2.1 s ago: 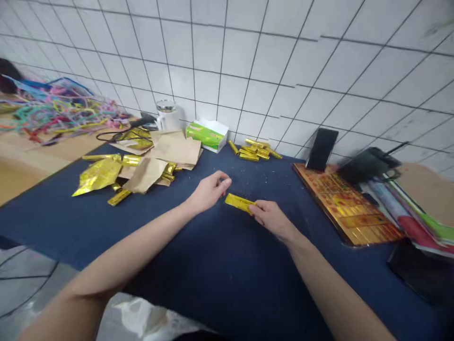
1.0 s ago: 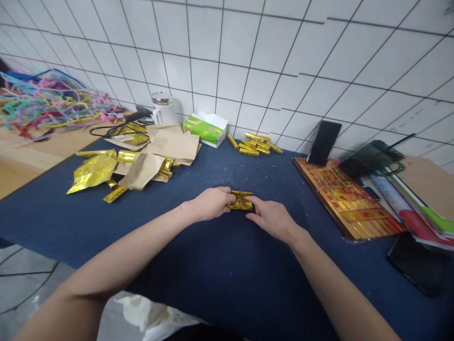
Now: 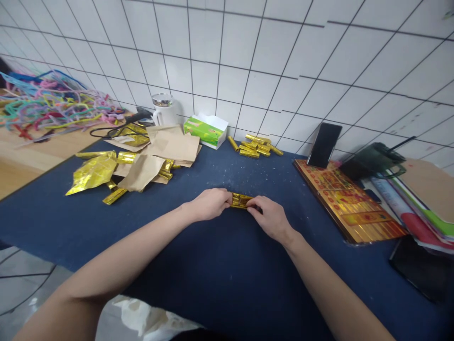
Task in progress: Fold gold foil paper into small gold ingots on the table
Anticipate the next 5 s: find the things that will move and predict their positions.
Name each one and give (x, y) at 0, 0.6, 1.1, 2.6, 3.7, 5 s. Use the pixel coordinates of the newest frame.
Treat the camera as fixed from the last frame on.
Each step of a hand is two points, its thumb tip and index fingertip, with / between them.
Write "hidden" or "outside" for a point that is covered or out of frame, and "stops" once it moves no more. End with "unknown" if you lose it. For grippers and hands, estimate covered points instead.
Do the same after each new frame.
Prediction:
left hand: (226, 203)/(229, 206) (227, 199)/(229, 199) (227, 200)/(227, 199) (229, 217)/(234, 208) (233, 209)/(237, 204) (233, 198)/(232, 200)
right hand: (250, 208)/(247, 209) (251, 205)/(247, 206) (251, 205)/(248, 208) (238, 219)/(233, 211) (212, 252)/(215, 237) (244, 200)/(240, 198)

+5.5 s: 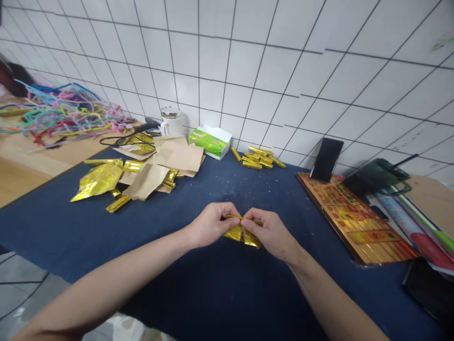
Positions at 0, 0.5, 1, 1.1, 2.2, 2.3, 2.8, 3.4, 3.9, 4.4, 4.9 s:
folded gold foil paper: (241, 231) (241, 227) (241, 220) (241, 222) (239, 224) (238, 223) (238, 219) (241, 219) (242, 218) stops
left hand: (243, 221)/(239, 224) (241, 216)/(236, 219) (239, 208)/(235, 214) (237, 208)/(236, 214) (237, 214)/(233, 220) (237, 211)/(231, 217) (232, 209)/(233, 210) (233, 227)/(235, 227) (232, 223)/(234, 226) (232, 218)/(233, 222) (231, 214)/(231, 215)
right hand: (242, 222)/(246, 229) (248, 219)/(241, 223) (251, 214)/(242, 212) (252, 214)/(243, 213) (246, 216)/(244, 226) (249, 214)/(245, 223) (249, 213)/(244, 217) (251, 218)/(251, 220) (249, 229)/(247, 232) (251, 223)/(247, 227) (252, 218)/(248, 220)

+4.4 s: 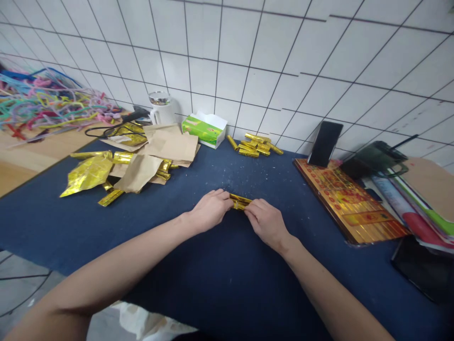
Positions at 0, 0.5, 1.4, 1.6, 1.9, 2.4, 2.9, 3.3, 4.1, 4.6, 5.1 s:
left hand: (229, 206)/(230, 211) (227, 202)/(228, 204) (227, 204)/(227, 202) (227, 202)/(228, 204) (228, 202)/(230, 204) (227, 205)/(228, 208) (226, 209)/(228, 208) (226, 209)/(230, 206) (229, 218)/(230, 204) (230, 249)/(235, 212) (235, 260)/(238, 212)
right hand: (248, 211)/(244, 214) (249, 206)/(245, 208) (245, 204)/(244, 203) (245, 205)/(245, 204) (246, 205)/(244, 205) (245, 207)/(243, 207) (247, 210)/(242, 208) (248, 210)/(243, 212) (245, 215)/(245, 212) (252, 214)/(244, 204) (233, 239)/(234, 204)

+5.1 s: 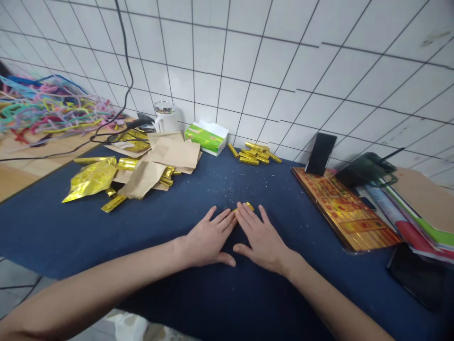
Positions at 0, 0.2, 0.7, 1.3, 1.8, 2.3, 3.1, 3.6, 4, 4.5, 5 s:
right hand: (236, 246)/(236, 211) (236, 242)/(236, 210) (241, 235)/(242, 209) (244, 236)/(243, 208) unknown

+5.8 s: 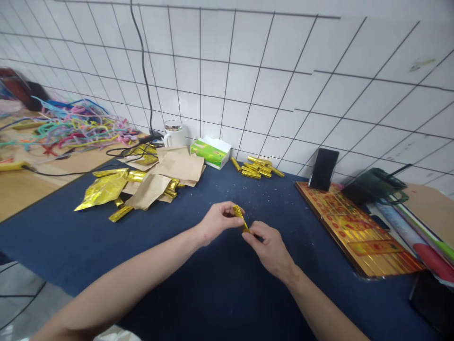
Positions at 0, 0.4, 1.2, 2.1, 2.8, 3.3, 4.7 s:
folded gold foil paper: (241, 219) (238, 221) (237, 229) (239, 223) (248, 247) (241, 226) (237, 226)
left hand: (247, 222)/(244, 214) (248, 221)/(242, 223) (243, 214)/(238, 225) (240, 210)/(231, 218) (247, 227)/(237, 237) (240, 211)/(229, 230) (246, 225)/(238, 231)
right hand: (245, 232)/(254, 246) (243, 236)/(249, 251) (240, 241)/(252, 254) (246, 234)/(249, 245) (238, 233)/(244, 256) (241, 234)/(249, 253) (242, 234)/(246, 253)

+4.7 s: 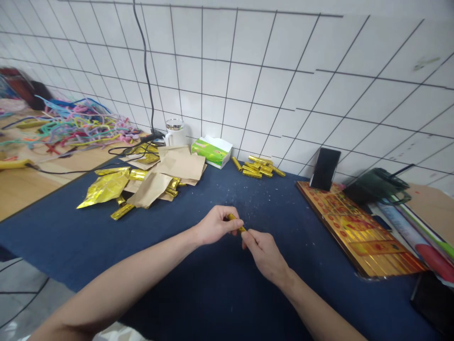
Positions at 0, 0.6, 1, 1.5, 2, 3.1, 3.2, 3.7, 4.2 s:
left hand: (247, 223)/(238, 230) (241, 211)/(232, 225) (240, 210)/(232, 224) (242, 222)/(242, 220) (247, 226)/(238, 234) (240, 211)/(230, 224) (239, 215)/(230, 225) (246, 226)/(235, 239) (235, 206)/(233, 215)
right hand: (243, 232)/(246, 252) (242, 230)/(246, 251) (244, 233)/(252, 251) (240, 230)/(242, 249) (239, 232)/(245, 253) (245, 230)/(251, 237) (242, 232)/(247, 237) (241, 233)/(244, 249) (246, 230)/(253, 248)

